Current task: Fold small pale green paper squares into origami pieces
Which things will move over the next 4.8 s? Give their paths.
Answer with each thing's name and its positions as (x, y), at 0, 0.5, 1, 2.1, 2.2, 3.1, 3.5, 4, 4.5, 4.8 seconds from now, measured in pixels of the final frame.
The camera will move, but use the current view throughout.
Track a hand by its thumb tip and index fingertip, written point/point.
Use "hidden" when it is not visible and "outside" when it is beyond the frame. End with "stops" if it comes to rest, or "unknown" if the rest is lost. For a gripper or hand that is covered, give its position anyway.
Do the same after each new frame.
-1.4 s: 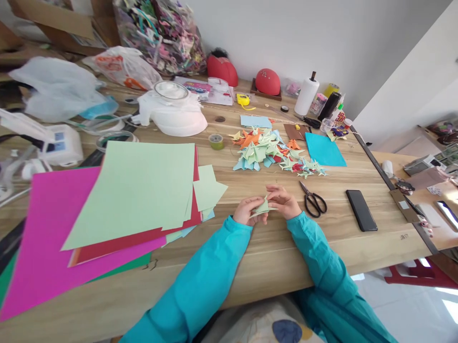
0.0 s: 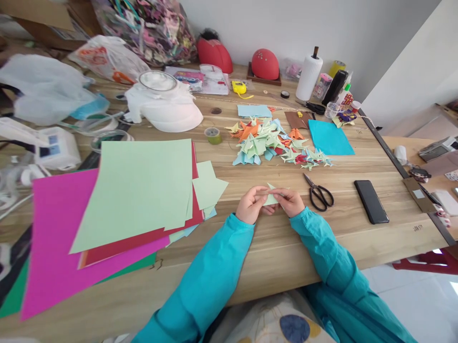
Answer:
left hand: (271, 195)/(268, 189) (271, 199)/(268, 191) (277, 206)/(278, 201) (274, 198)/(269, 200) (274, 198)/(269, 200) (273, 198)/(267, 201) stops

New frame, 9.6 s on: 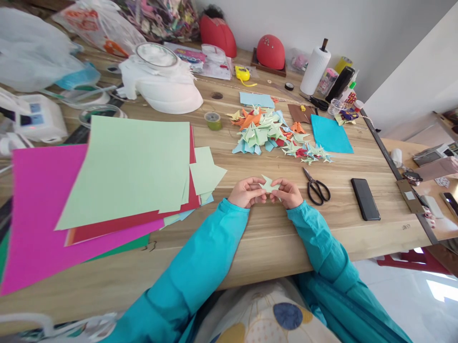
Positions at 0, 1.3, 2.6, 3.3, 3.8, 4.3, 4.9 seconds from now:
left hand: (268, 192)/(265, 184) (271, 192)/(266, 184) (273, 197)/(265, 195) (272, 194)/(271, 193) (273, 196)/(272, 194) (273, 194)/(271, 192) (272, 191)/(269, 190)

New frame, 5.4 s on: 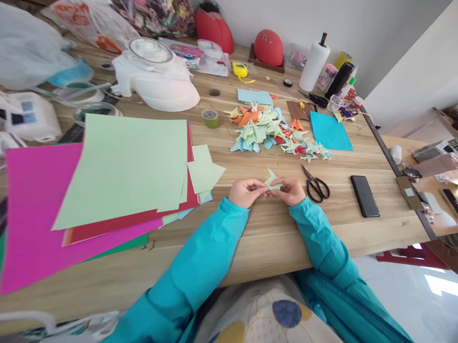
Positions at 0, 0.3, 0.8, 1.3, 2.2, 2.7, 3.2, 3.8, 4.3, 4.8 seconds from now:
left hand: (271, 188)/(267, 188) (271, 188)/(266, 188) (271, 186)/(265, 189) (271, 187)/(264, 189) (272, 189)/(265, 182) (274, 192)/(267, 182) (273, 191)/(265, 183) (272, 192)/(266, 183) (272, 192)/(267, 184) (268, 187)/(269, 179)

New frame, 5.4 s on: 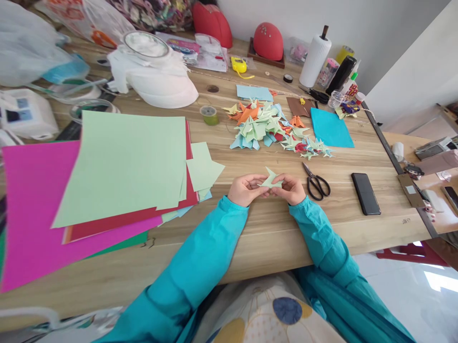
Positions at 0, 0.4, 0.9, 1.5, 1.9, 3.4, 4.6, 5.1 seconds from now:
left hand: (272, 190)/(269, 178) (272, 190)/(270, 181) (269, 186)/(269, 177) (268, 185)/(268, 178) (268, 182)/(266, 173) (275, 191)/(272, 177) (274, 192)/(270, 175) (272, 189)/(275, 188)
right hand: (271, 191)/(273, 184) (271, 190)/(273, 185) (275, 188)/(273, 181) (273, 187)/(273, 181) (274, 186)/(274, 179) (274, 184)/(272, 180) (282, 177)/(280, 176) (278, 181)/(275, 179)

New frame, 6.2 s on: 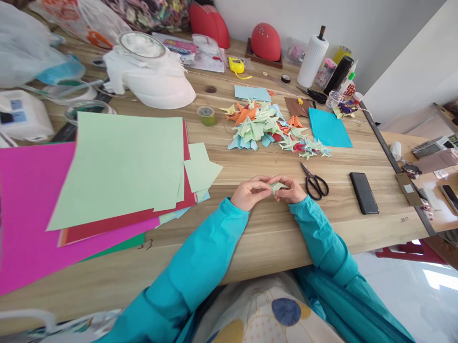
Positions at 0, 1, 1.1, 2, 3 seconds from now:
pale green origami piece: (276, 188) (268, 176) (268, 175) (267, 179) (269, 182)
left hand: (272, 192)/(272, 192) (266, 184)/(265, 175) (261, 178)/(258, 166) (271, 186)/(269, 184) (271, 187)/(268, 186)
right hand: (273, 195)/(270, 183) (271, 185)/(271, 184) stops

